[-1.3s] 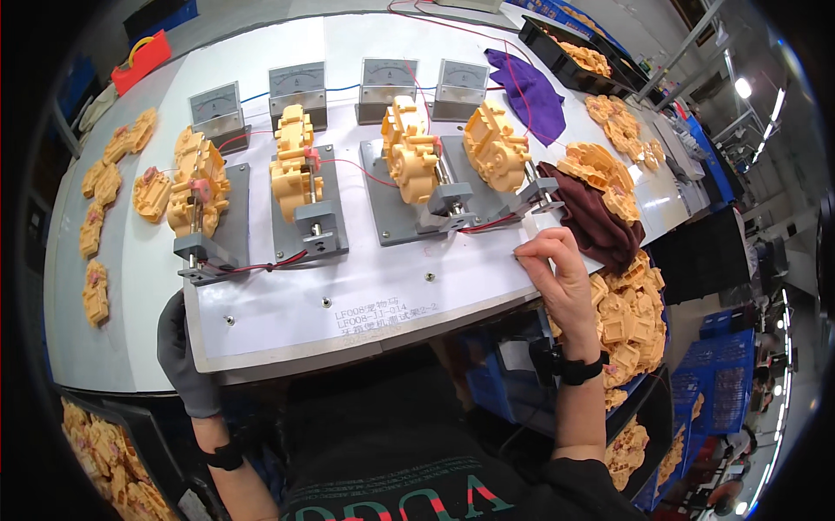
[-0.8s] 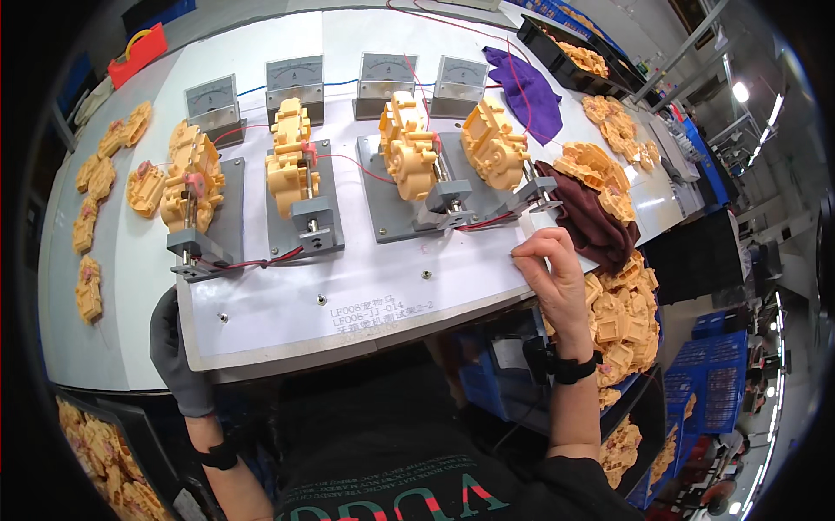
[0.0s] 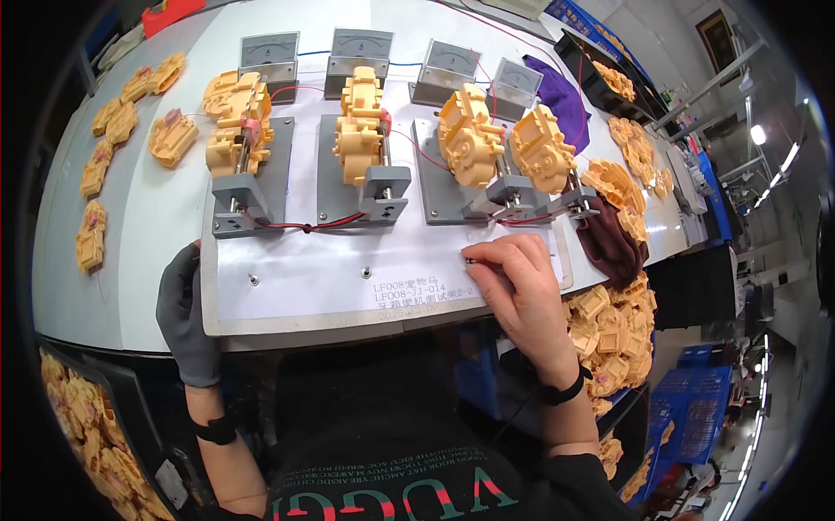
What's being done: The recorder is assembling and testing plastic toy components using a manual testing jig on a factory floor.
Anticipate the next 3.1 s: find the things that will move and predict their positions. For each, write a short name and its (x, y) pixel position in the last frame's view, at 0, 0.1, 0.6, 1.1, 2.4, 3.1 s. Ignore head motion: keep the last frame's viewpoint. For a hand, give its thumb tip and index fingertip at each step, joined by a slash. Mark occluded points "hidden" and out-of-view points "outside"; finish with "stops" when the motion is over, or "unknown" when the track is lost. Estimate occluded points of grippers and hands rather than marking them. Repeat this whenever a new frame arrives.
left hand: (197, 273)/(195, 246) (198, 276)/(195, 248) (199, 276)/(194, 248) (200, 276)/(196, 249) (202, 283)/(198, 263) (263, 291)/(261, 281)
right hand: (474, 272)/(473, 254) (477, 269)/(475, 256) (480, 260)/(483, 255) (476, 263)/(478, 254) (388, 279)/(385, 264) (393, 278)/(389, 261)

